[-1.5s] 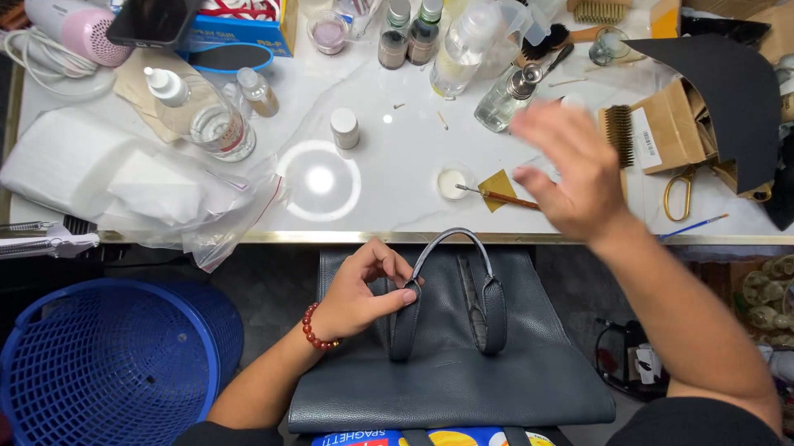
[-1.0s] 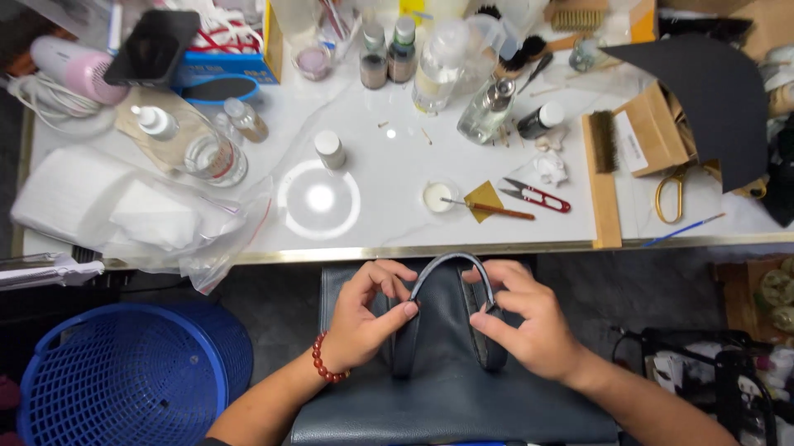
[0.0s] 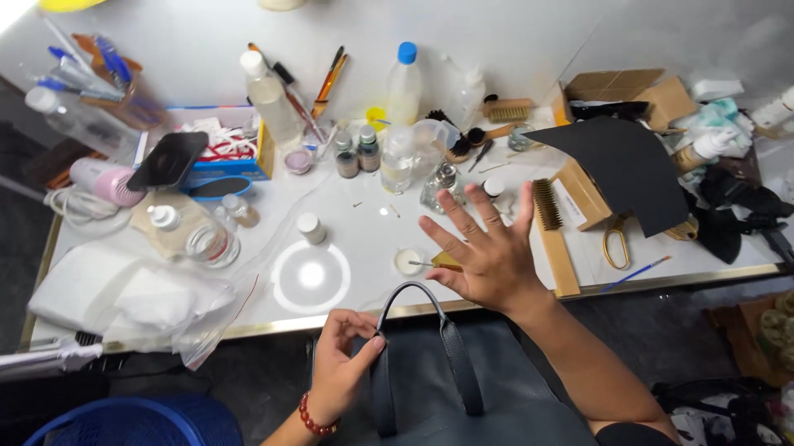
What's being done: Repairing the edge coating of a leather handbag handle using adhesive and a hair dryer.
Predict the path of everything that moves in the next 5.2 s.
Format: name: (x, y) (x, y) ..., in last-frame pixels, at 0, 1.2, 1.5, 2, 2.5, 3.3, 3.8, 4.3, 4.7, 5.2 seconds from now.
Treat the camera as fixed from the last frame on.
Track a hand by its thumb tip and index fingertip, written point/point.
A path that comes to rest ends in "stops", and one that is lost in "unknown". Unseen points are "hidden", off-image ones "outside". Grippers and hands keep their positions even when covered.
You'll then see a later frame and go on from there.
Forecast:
dark blue leather handbag: (447, 390) (440, 380) (443, 375) (442, 375) (422, 393) (417, 399) stops
white tissue: hidden hidden hidden hidden hidden (522, 224) (363, 243) (416, 323) (388, 321) (410, 331)
left hand: (380, 342)/(364, 327) (389, 331)/(377, 313) (382, 325)/(370, 305) (384, 331)/(370, 310) (380, 327)/(367, 308) (377, 325)/(359, 297) (340, 252)/(349, 235) (402, 328)/(381, 317) (378, 316)/(363, 341) (394, 271)/(450, 292)
right hand: (426, 271)/(423, 215) (479, 53)/(499, 6) outside outside unknown

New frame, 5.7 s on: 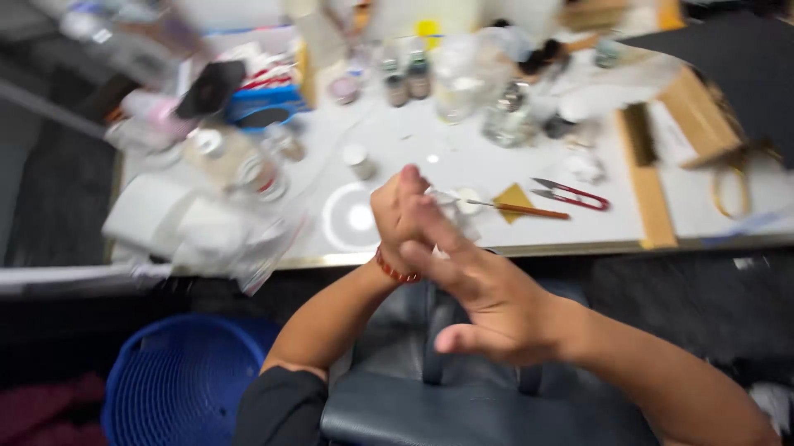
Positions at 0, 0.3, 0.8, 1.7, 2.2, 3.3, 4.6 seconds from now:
pink and white hair dryer: (155, 114) (155, 114) (114, 118) (82, 106) outside (341, 124) (463, 41)
white tissue: (449, 217) (361, 166) (346, 174) (346, 174) (346, 174) hidden hidden
left hand: (400, 168)/(417, 196) (364, 172)/(343, 155) (102, 146)/(74, 122) (90, 133)/(42, 124) outside (323, 254)/(321, 184) (244, 275)/(231, 274)
right hand: (442, 347)/(404, 253) (481, 252)/(437, 181) (492, 239)/(463, 231) (476, 243)/(456, 241) (456, 260)/(440, 254) (343, 289)/(320, 101) (434, 142)/(435, 48)

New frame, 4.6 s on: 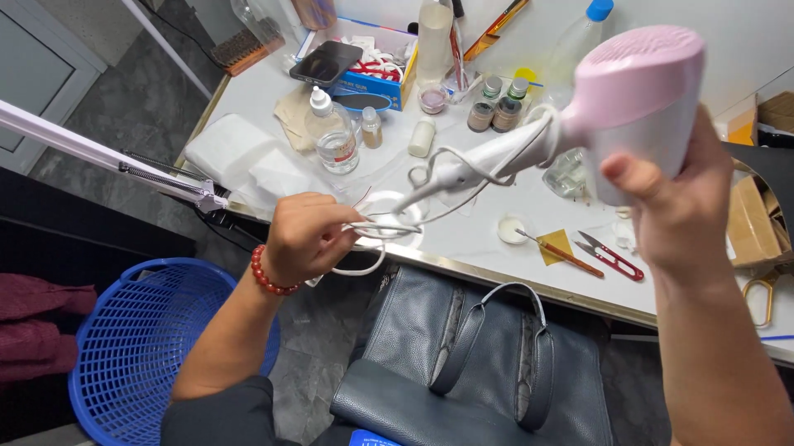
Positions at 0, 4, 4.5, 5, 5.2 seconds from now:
pink and white hair dryer: (633, 111) outside outside outside outside
left hand: (358, 227)/(352, 220) (763, 418)/(749, 409) outside outside outside

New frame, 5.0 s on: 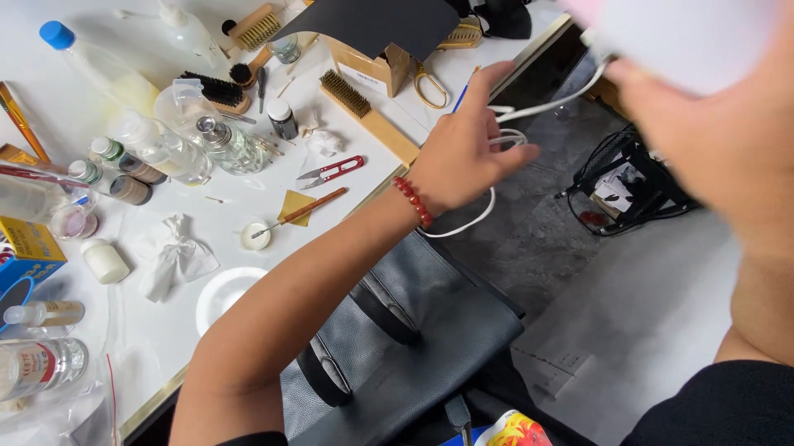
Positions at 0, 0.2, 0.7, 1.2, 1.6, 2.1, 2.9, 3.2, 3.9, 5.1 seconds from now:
pink and white hair dryer: (682, 37) (460, 80) (388, 93) (346, 102) (324, 133) (419, 192) (410, 227) (427, 243) (424, 250) (399, 118)
left hand: (528, 152)/(512, 74) (555, 128)/(515, 61) (540, 44)/(536, 35) (455, 60)/(468, 52) (425, 94)/(427, 85) (534, 184)/(526, 165) (549, 205)/(544, 185) (553, 210)/(546, 188) (505, 200)/(498, 180) (303, 339)/(311, 306)
right hand: (658, 127)/(746, 47) (482, 142)/(504, 32) (461, 248)/(446, 221) (453, 237)/(449, 226) (552, 180)/(526, 198) (596, 308)/(593, 304) (591, 346)/(580, 349) (577, 343)/(571, 345) (584, 346)/(593, 349) (437, 168)/(427, 146)

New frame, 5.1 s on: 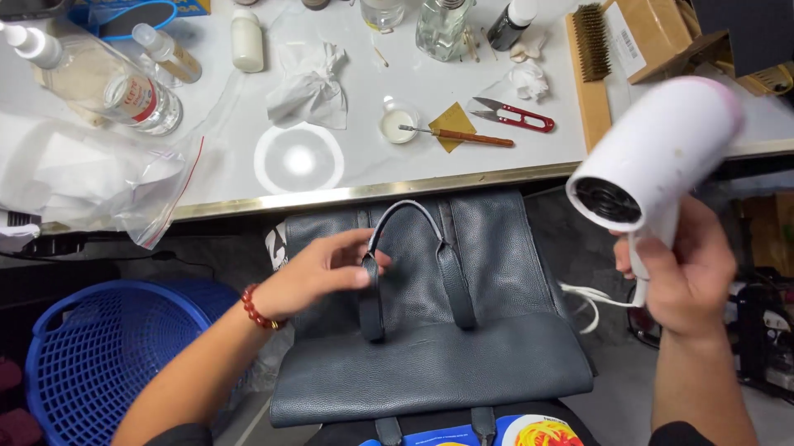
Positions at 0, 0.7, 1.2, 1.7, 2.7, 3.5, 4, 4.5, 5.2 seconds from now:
dark blue leather handbag: (424, 310) (425, 307) (432, 309) (431, 302) (428, 318) (412, 315) (397, 314) (407, 315) (418, 321)
pink and white hair dryer: (658, 151) (592, 135) (515, 174) (539, 197) (551, 231) (467, 267) (440, 293) (428, 272) (433, 257)
left hand: (369, 275)/(381, 237) (391, 273)/(404, 238) (398, 271)/(418, 241) (405, 275)/(426, 248) (399, 298)/(418, 268) (395, 309)/(418, 281) (400, 308)/(418, 280) (404, 311)/(418, 304) (398, 302)/(417, 291)
right hand: (647, 234)/(654, 201) (593, 193)/(639, 154) (533, 197)/(565, 171) (522, 235)/(553, 221) (552, 249)/(591, 234) (515, 243)/(538, 215) (494, 261)/(497, 235) (490, 271)/(475, 241) (523, 239)/(495, 216)

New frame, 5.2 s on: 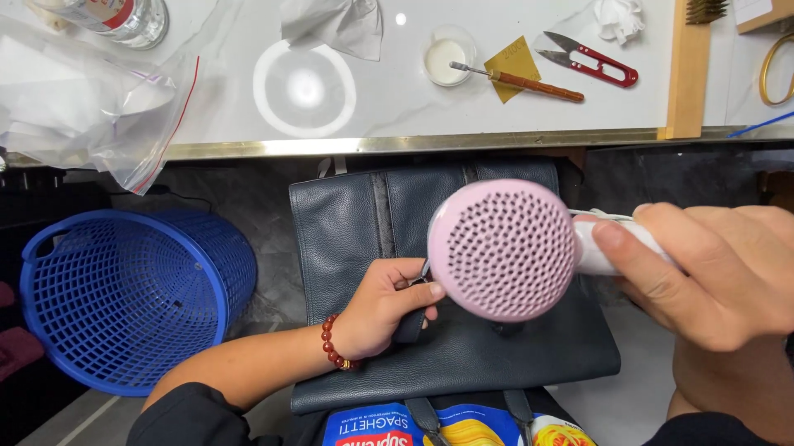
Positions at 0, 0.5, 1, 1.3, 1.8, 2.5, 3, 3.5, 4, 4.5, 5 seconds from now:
dark blue leather handbag: (444, 304) (448, 292) (445, 287) (444, 287) (448, 289) (450, 281) (455, 283) (485, 325) (472, 317) (480, 308) (484, 313)
pink and white hair dryer: (501, 250) (541, 202) (531, 186) (533, 216) (538, 176) (578, 171) (610, 144) (578, 117) (550, 161) (564, 183) (571, 215)
left hand: (438, 289)/(456, 277) (431, 261)/(449, 243) (433, 258)/(450, 241) (432, 255)/(449, 241) (418, 252)/(423, 223) (434, 395)/(463, 363) (416, 401)/(437, 380) outside/(428, 439) (441, 259)/(448, 224) (451, 274)/(458, 235) (454, 290)/(473, 247)
right hand: (619, 245)/(606, 218) (638, 229)/(646, 186) (628, 220)/(636, 182) (628, 232)/(638, 195) (635, 222)/(636, 184) (643, 210)/(669, 179) (667, 179)/(704, 145) (610, 173)/(670, 124) (594, 198)/(628, 166) (614, 219)/(648, 186) (644, 222)/(694, 192)

